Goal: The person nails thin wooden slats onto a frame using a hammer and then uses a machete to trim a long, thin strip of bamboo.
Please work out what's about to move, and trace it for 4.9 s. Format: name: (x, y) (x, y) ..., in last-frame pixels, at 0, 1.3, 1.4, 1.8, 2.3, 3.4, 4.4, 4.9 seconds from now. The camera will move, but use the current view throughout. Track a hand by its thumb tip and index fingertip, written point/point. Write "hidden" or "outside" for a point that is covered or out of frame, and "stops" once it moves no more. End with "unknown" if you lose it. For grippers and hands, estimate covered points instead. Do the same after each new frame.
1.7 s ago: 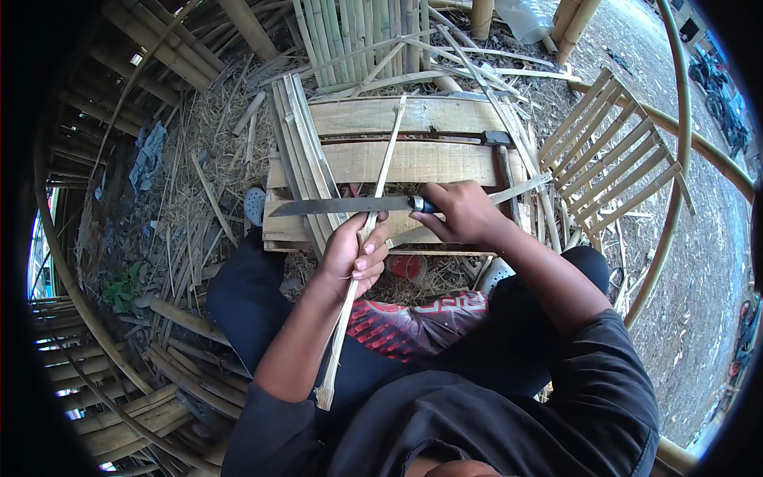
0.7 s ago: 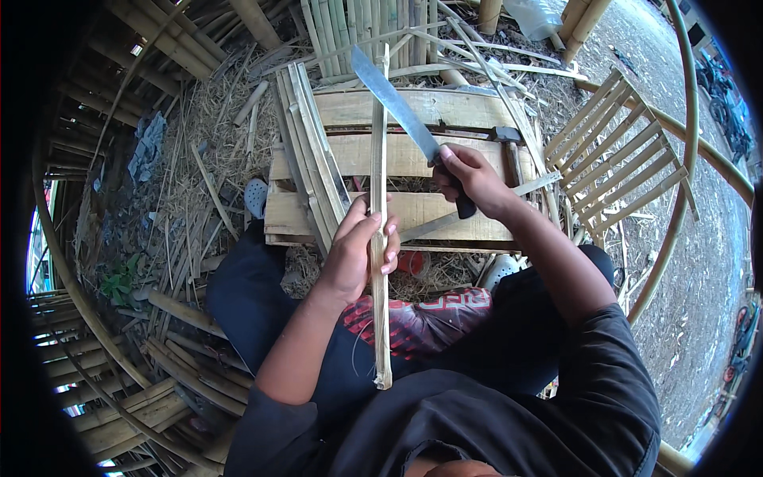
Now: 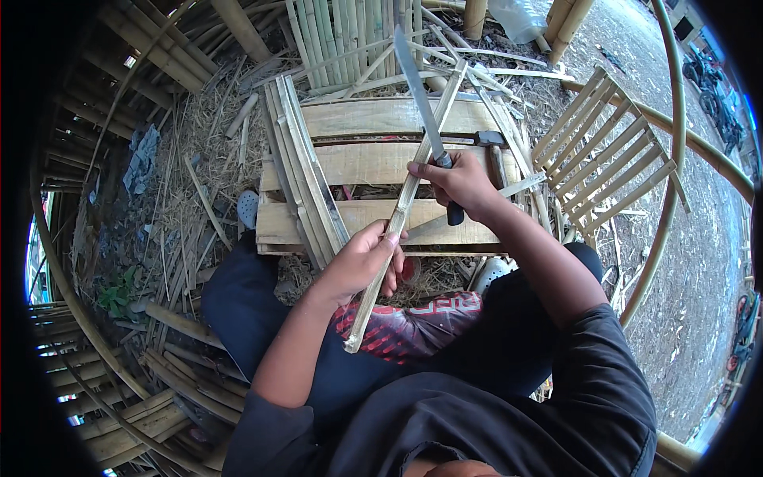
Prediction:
long thin bamboo strip: (403, 209) (368, 213) (368, 213) (365, 212) (295, 173) (334, 198) (378, 187) (376, 190)
machete with black handle: (428, 122) (448, 121) (403, 159) (436, 109) (379, 188) (447, 109) (438, 116) (451, 108)
left hand: (397, 231)/(407, 240) (356, 221)/(377, 236) (355, 220)/(377, 235) (359, 218)/(381, 225) (329, 191)/(328, 173) (310, 231)/(305, 202) (362, 222)/(359, 201) (360, 223)/(358, 201)
right hand: (416, 170)/(419, 178) (449, 140)/(468, 147) (426, 177)/(445, 170) (443, 143)/(458, 157) (392, 231)/(401, 232) (465, 144)/(472, 136) (462, 131)/(474, 157) (462, 127)/(470, 158)

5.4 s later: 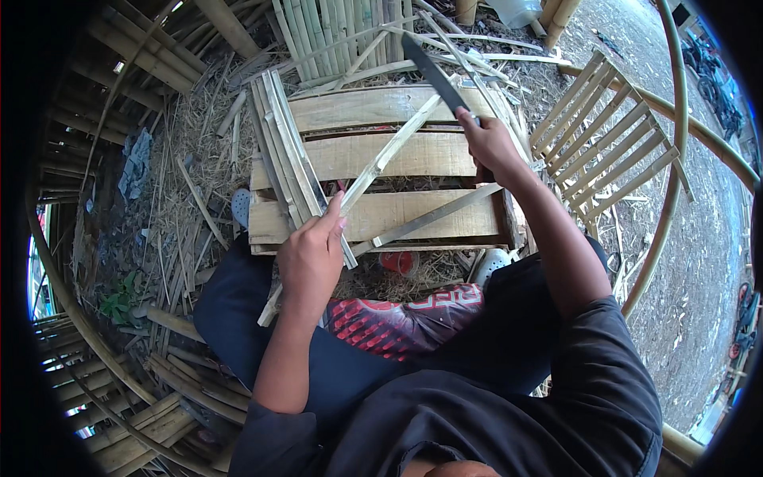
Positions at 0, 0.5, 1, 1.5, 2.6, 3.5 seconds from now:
long thin bamboo strip: (358, 191) (359, 200) (354, 188) (355, 192) (368, 200) (314, 177)
machete with black handle: (454, 100) (413, 144) (451, 103) (465, 102) (402, 147) (429, 117)
left hand: (343, 222)/(343, 195) (341, 223)/(349, 197) (336, 219)/(340, 192) (341, 222)/(344, 195) (349, 230)/(360, 200) (306, 206)/(306, 179)
right hand: (454, 114)/(463, 145) (426, 145)/(446, 173) (451, 121)/(459, 151) (457, 118)/(464, 151) (413, 158)/(433, 190) (441, 145)/(468, 195)

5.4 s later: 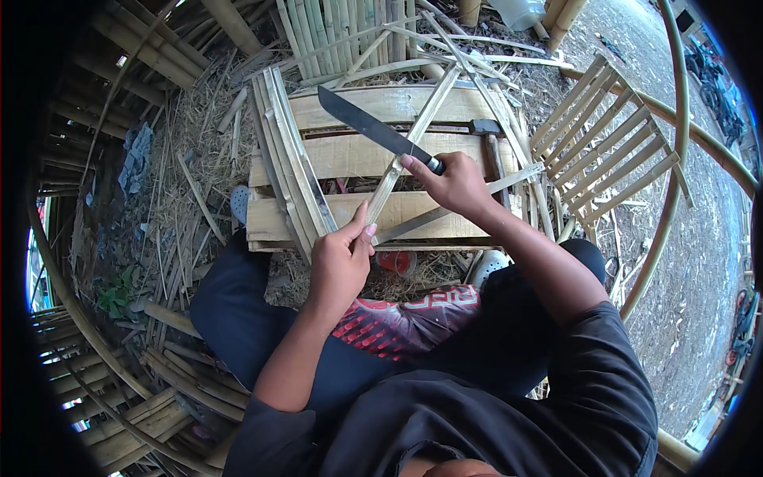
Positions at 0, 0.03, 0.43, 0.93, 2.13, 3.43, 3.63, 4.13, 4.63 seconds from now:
long thin bamboo strip: (381, 193) (381, 193) (365, 187) (296, 174) (367, 207) (383, 196) (361, 188) (298, 164) (268, 167)
machete with black handle: (401, 144) (402, 144) (409, 134) (433, 132) (392, 160) (435, 97) (431, 101) (417, 153) (421, 150)
left hand: (371, 228)/(368, 203) (371, 228)/(367, 202) (350, 217)/(347, 192) (294, 201)/(286, 179) (355, 226)/(358, 205) (365, 227)/(363, 212) (352, 218)/(351, 202) (306, 193)/(314, 190) (272, 191)/(284, 190)
right hand: (404, 163)/(434, 187) (404, 162)/(434, 189) (418, 153)/(448, 192) (441, 168)/(471, 166) (393, 181)/(425, 202) (445, 116)/(461, 141) (448, 119)/(460, 158) (452, 177)/(468, 207) (434, 163)/(465, 160)

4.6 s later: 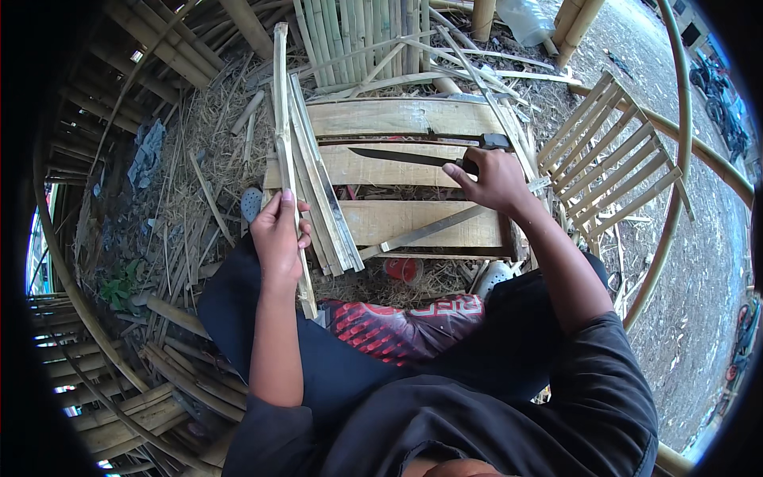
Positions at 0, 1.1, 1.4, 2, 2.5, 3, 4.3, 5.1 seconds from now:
long thin bamboo strip: (286, 169) (401, 206) (403, 195) (319, 183) (336, 191) (400, 205) (322, 198) (329, 196)
machete with black handle: (434, 161) (413, 149) (414, 153) (441, 144) (470, 127) (418, 153) (439, 129) (376, 231)
left hand: (289, 193)/(300, 193) (391, 230)/(397, 241) (380, 225)/(392, 231) (318, 199)/(330, 197) (329, 203)/(343, 203) (387, 232)/(397, 225) (327, 200)/(325, 185) (341, 199)/(333, 184)
right hand: (446, 174)/(475, 172) (422, 172)/(439, 194) (430, 165)/(450, 203) (448, 177)/(480, 175) (478, 148)/(495, 159) (435, 168)/(452, 188) (443, 162)/(459, 172) (404, 251)/(425, 249)

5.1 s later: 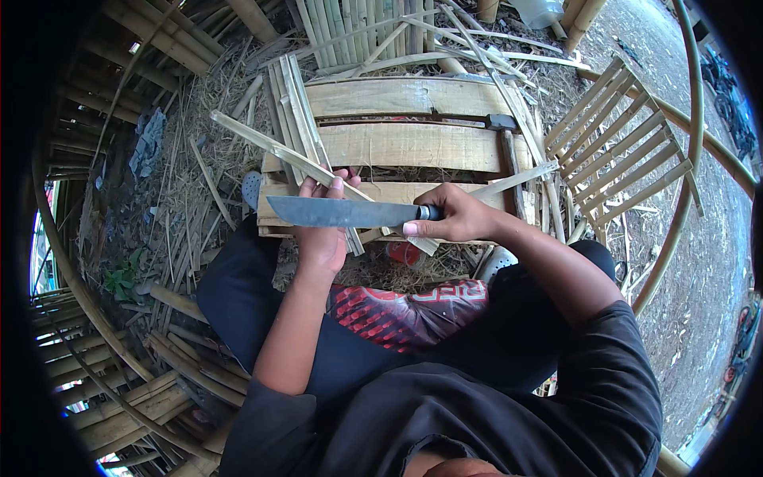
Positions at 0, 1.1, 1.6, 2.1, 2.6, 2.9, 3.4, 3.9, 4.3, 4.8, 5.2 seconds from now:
long thin bamboo strip: (327, 179) (339, 181) (299, 174) (255, 176) (246, 174) (276, 172) (297, 180) (334, 155) (387, 168) (400, 159) (393, 169)
machete with black handle: (376, 215) (391, 171) (418, 137) (394, 182) (414, 140) (415, 149) (448, 125) (450, 90) (395, 147) (402, 127) (381, 146)
left hand: (339, 182)/(331, 166) (351, 184)/(348, 172) (322, 179)/(310, 162) (308, 177)/(282, 165) (287, 175)/(261, 162) (305, 175)/(286, 158) (303, 185)/(297, 158) (345, 206)/(349, 175) (379, 215)/(378, 185) (389, 207)/(387, 185) (381, 206)/(383, 198)
right hand: (404, 235)/(427, 233) (409, 229)/(417, 228) (430, 165)/(441, 177) (422, 204)/(433, 204) (434, 175)/(445, 182) (420, 179)/(436, 191) (454, 149)/(462, 153) (469, 126)/(479, 129) (443, 167)/(434, 138) (433, 155)/(460, 149) (428, 159)/(454, 153)

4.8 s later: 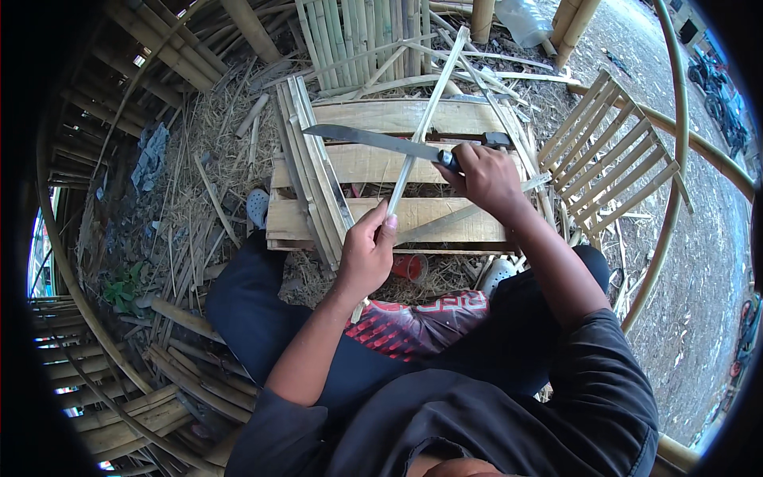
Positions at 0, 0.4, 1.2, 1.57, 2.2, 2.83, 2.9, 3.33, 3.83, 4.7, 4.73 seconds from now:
long thin bamboo strip: (403, 176) (397, 185) (346, 190) (344, 188) (354, 190) (365, 177) stops
machete with black handle: (405, 147) (386, 164) (492, 89) (484, 113) (506, 118) (532, 119) (531, 115) (525, 110) (526, 121) (567, 119) (567, 120)
left hand: (394, 220)/(391, 201) (387, 220)/(388, 213) (322, 211)/(322, 191) (317, 212)/(315, 187) (346, 198)/(369, 174) (382, 177)/(394, 166) (383, 175)/(395, 166) (424, 160)/(430, 140) unknown
right hand: (433, 172)/(458, 166) (429, 176)/(453, 170) (501, 122)/(507, 123) (503, 124)/(512, 129) (522, 126)/(531, 126) (529, 115)/(513, 106) (537, 113)/(515, 104) (533, 144)/(509, 97) (521, 122)/(531, 109) (558, 94)/(548, 98) (555, 95)/(547, 99)

